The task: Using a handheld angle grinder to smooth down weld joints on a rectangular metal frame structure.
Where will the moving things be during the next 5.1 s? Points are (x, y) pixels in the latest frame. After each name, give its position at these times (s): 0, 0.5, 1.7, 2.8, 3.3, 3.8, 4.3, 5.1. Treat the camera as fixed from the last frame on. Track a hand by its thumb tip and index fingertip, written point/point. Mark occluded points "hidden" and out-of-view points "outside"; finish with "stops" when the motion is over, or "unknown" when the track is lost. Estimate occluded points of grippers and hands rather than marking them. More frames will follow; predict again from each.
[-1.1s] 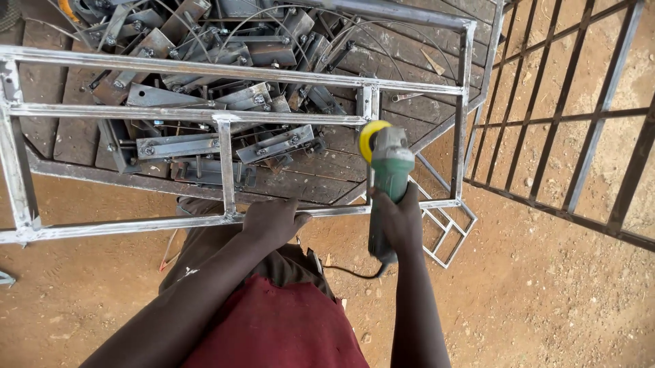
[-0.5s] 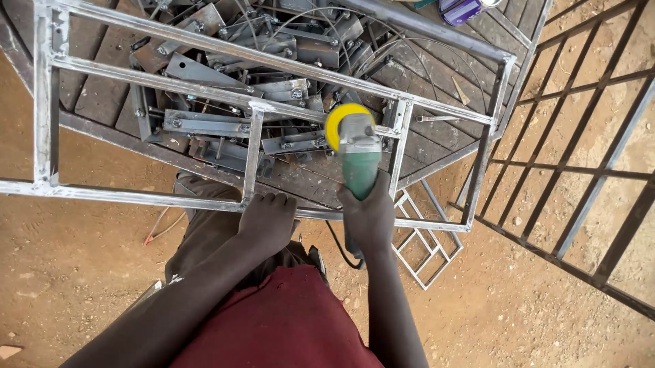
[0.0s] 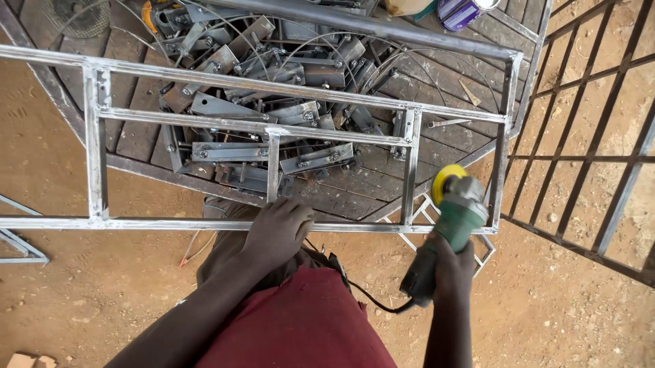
green angle grinder with yellow disc: (450, 229) (454, 303) (454, 310) (507, 196) (469, 307) (491, 266) (524, 168) (525, 163)
large rectangular welded metal frame: (273, 131) (270, 129) (271, 108) (248, 105) (243, 103) (250, 104) (240, 104) (230, 106)
left hand: (307, 221)/(304, 216) (281, 208)/(264, 213) (332, 190)/(312, 191) (390, 258)/(373, 242) (384, 259)/(369, 244) (388, 259)/(372, 242) (385, 259)/(369, 244) (382, 247)/(367, 236)
right hand: (431, 234)/(443, 234) (457, 305)/(445, 288) (440, 314)/(438, 311) (492, 202)/(506, 202) (459, 318)/(471, 309) (480, 272)/(490, 264) (510, 176)/(519, 172) (511, 170)/(519, 169)

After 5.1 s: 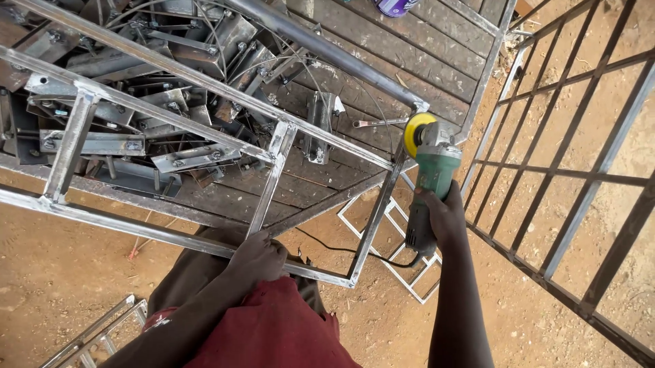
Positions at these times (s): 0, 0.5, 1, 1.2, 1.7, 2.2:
left hand: (286, 262)/(273, 248) (290, 275)/(272, 262) (294, 278)/(277, 257) (295, 280)/(274, 255) (294, 273)/(276, 253) (293, 281)/(276, 265)
right hand: (412, 188)/(428, 187) (430, 196)/(422, 192) (436, 188)/(433, 182) (430, 198)/(438, 188) (420, 193)/(433, 185) (412, 192)/(429, 183)

